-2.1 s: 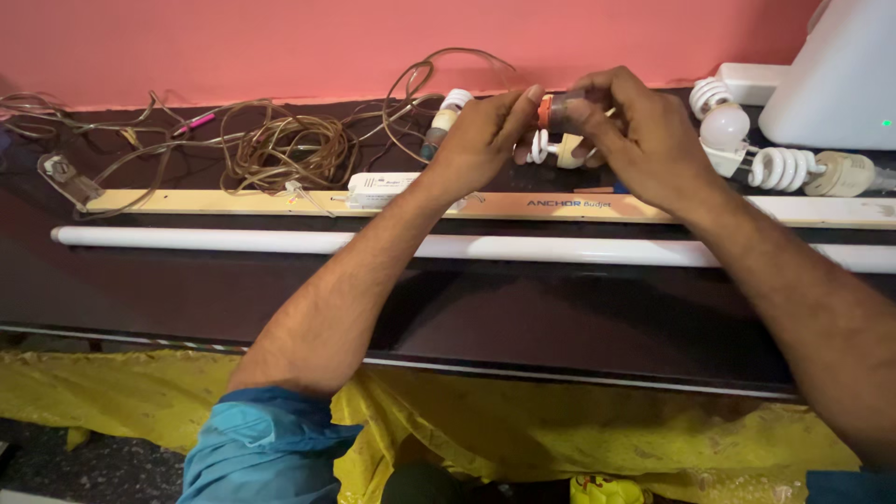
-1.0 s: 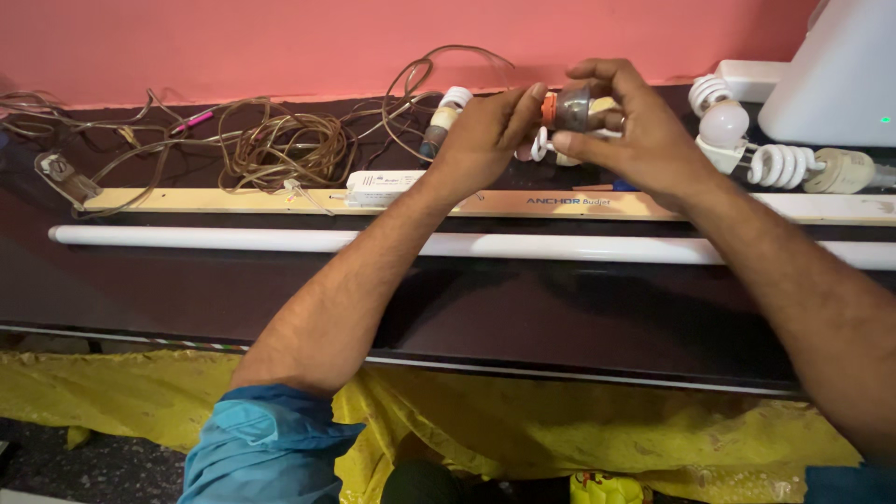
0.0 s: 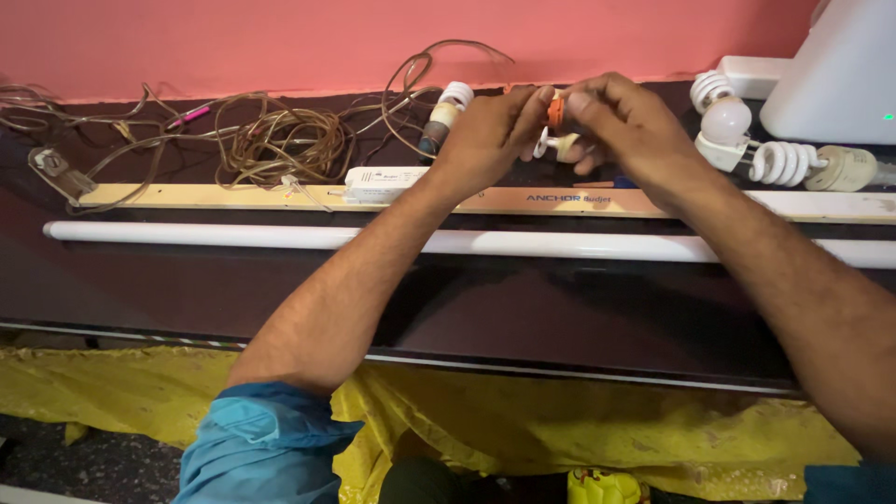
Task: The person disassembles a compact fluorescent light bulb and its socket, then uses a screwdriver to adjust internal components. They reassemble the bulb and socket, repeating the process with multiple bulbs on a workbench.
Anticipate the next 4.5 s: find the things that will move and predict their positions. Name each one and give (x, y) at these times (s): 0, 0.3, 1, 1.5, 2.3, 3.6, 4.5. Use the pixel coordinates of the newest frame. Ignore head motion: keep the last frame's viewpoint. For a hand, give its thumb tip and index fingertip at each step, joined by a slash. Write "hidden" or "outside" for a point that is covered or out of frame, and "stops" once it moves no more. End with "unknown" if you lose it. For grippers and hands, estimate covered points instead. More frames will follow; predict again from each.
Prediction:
dark translucent socket collar: (574, 112) (574, 109) (575, 108) (592, 97) (616, 122) (627, 130) hidden
left hand: (546, 95)/(546, 123) (541, 90)/(540, 127) (542, 88)/(543, 122) (532, 83)/(531, 124) (556, 124)/(565, 101) (554, 136)/(566, 92) (550, 143)/(554, 100)
right hand: (578, 103)/(567, 104) (565, 141)/(565, 100) (565, 142)/(569, 91) (596, 106)/(586, 87) (561, 132)/(575, 97) (619, 66)/(594, 95) (629, 172)/(660, 124)

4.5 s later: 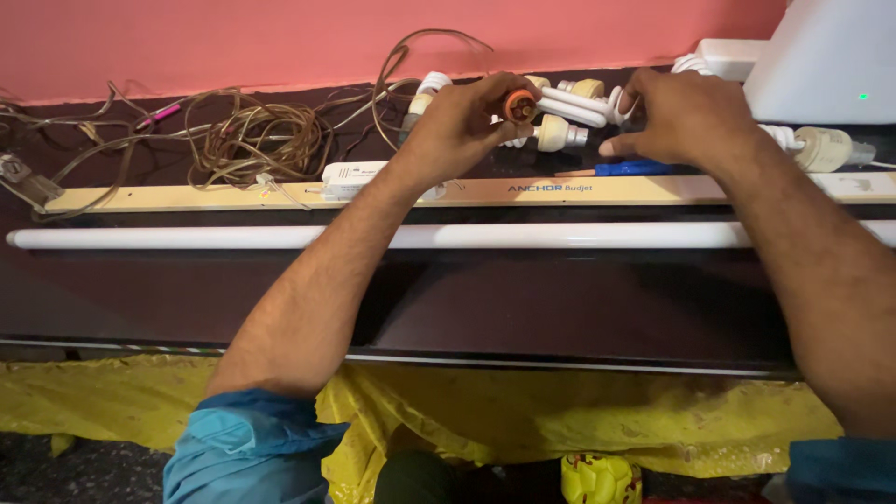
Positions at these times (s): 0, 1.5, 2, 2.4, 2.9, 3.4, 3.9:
orange bulb socket body: (519, 106) (515, 101) (490, 86) (462, 74) (460, 79) (468, 84) (468, 84)
blue-handled screwdriver: (605, 169) (600, 165) (604, 150) (605, 65) (550, 99) (548, 100) (556, 96)
left hand: (529, 132)/(531, 89) (523, 127)/(521, 90) (497, 110)/(503, 65) (461, 100)/(471, 63) (460, 99)/(471, 62) (470, 105)/(482, 69) (471, 103)/(481, 68)
right hand: (610, 159)/(639, 111) (616, 170)/(605, 147) (615, 164)/(611, 140) (602, 83)/(615, 49) (570, 120)/(549, 90) (561, 131)/(540, 101) (566, 126)/(542, 97)

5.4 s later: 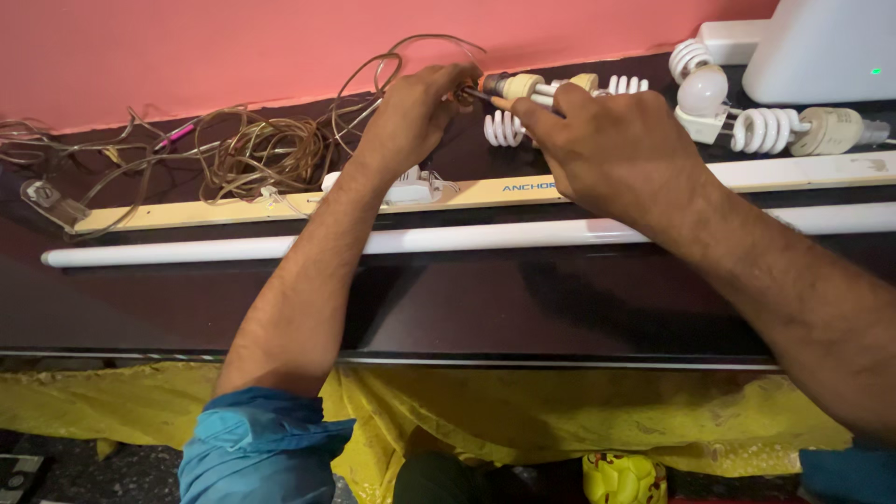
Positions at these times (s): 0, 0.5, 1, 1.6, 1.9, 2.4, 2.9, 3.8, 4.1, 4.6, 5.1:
orange bulb socket body: (463, 92) (461, 88) (465, 87) (467, 91) (467, 92) (467, 90) (463, 85) (455, 62) (476, 64) (495, 88) (498, 93)
blue-handled screwdriver: (515, 108) (521, 105) (523, 109) (522, 111) (522, 110) (523, 110) (527, 107) (596, 147) (595, 155) (594, 165) (596, 172)
left hand: (451, 105)/(473, 70) (460, 108)/(465, 63) (460, 105)/(471, 67) (453, 108)/(474, 71) (462, 108)/(473, 74) (467, 110)/(472, 73) (462, 104)/(464, 63) (474, 82)/(462, 49) (490, 90)/(478, 59) (504, 113)/(493, 73) (503, 113)/(497, 76)
right hand: (554, 134)/(524, 102) (560, 129)/(528, 101) (561, 132)/(528, 102) (555, 132)/(537, 103) (552, 136)/(539, 104) (552, 140)/(543, 105) (549, 132)/(540, 96) (605, 164)/(594, 134) (608, 169)/(602, 140) (608, 181)/(609, 154) (631, 140)/(643, 103)

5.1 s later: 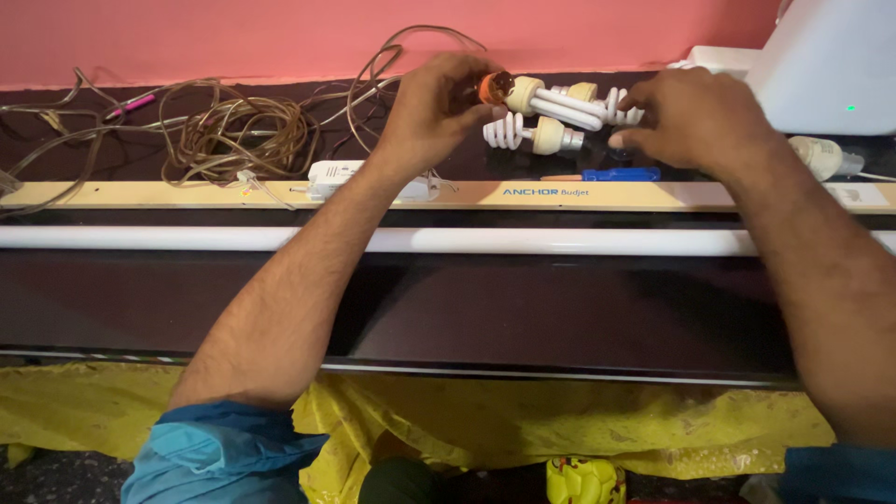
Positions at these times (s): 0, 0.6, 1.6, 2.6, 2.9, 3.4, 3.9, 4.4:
orange bulb socket body: (494, 88) (497, 95) (504, 94) (520, 95) stops
dark translucent socket collar: (620, 148) hidden (555, 93) (550, 96) (551, 93) (553, 104) (546, 95) (550, 98)
left hand: (499, 109)/(495, 70) (505, 112)/(511, 74) (510, 120)/(502, 81) (512, 105)/(518, 78) (515, 108)/(520, 69) (518, 117)/(526, 77) (516, 108)/(521, 70) (521, 110)/(531, 74)
right hand: (619, 148)/(632, 113) (614, 164)/(623, 123) (563, 108)/(556, 61) (555, 125)/(562, 74) (557, 117)/(566, 69) (571, 89)/(560, 105) (560, 118)/(565, 75) (559, 126)/(571, 58)

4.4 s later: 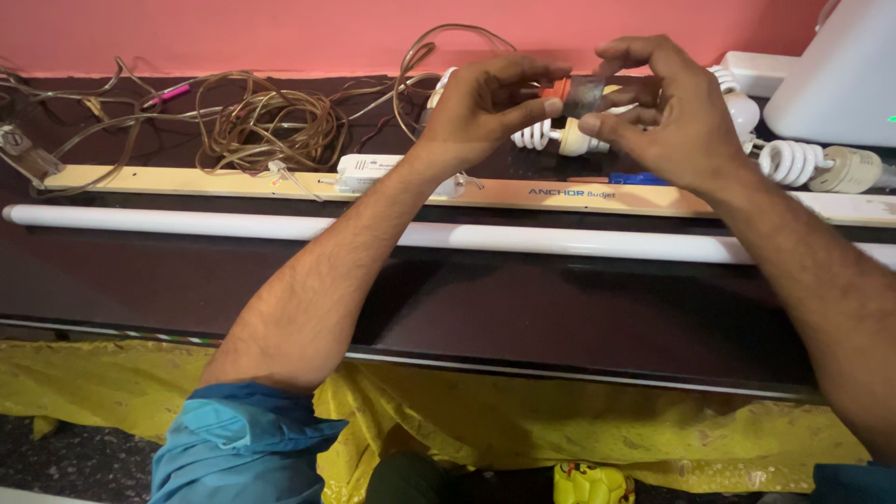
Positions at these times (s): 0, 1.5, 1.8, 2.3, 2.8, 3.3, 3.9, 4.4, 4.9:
orange bulb socket body: (557, 92) (552, 79) (548, 75) (552, 76) (555, 82) (557, 77) (556, 79) (560, 82) (563, 82)
left hand: (553, 107)/(565, 70) (549, 99)/(555, 66) (548, 91)/(557, 56) (549, 92)/(556, 62) (555, 98)/(562, 69) (552, 94)/(558, 63) (555, 94)/(560, 68) (556, 97)/(561, 72) (530, 57)/(557, 69)
right hand: (592, 124)/(607, 55) (611, 85)/(613, 29) (609, 86)/(612, 41) (593, 106)/(613, 40) (583, 117)/(604, 41) (587, 113)/(607, 57) (592, 116)/(616, 45) (584, 115)/(604, 65) (583, 114)/(606, 54)

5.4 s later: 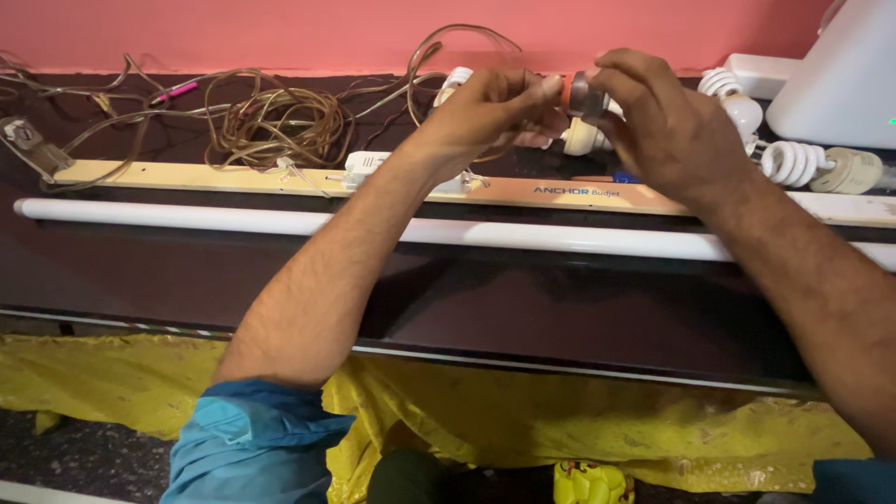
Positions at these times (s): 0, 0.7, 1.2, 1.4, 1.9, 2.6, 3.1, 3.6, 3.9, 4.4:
dark translucent socket collar: (587, 95) (593, 88) (590, 72) (572, 65) (518, 42) (509, 52) (514, 58) (540, 68) (539, 69) (525, 48)
small spiral CFL bulb with cream base: (570, 137) (570, 137) (570, 137) (570, 137) (570, 137) (531, 135) (582, 31) (525, 25) (528, 22) (518, 27)
left hand: (554, 82)/(559, 110) (552, 92)/(552, 97) (574, 132)/(579, 39) (575, 101)/(578, 30) (542, 63)/(528, 40) (530, 85)/(520, 39) (535, 90)/(526, 41) (562, 104)/(560, 53) (564, 101)/(547, 47) (557, 75)/(548, 33)
right hand: (587, 117)/(599, 72) (604, 111)/(609, 63) (596, 99)/(603, 44) (565, 92)/(586, 42) (558, 125)/(561, 96) (538, 164)/(545, 120) (582, 53)/(607, 37) (561, 45)/(593, 0) (570, 43)/outside (553, 63)/outside

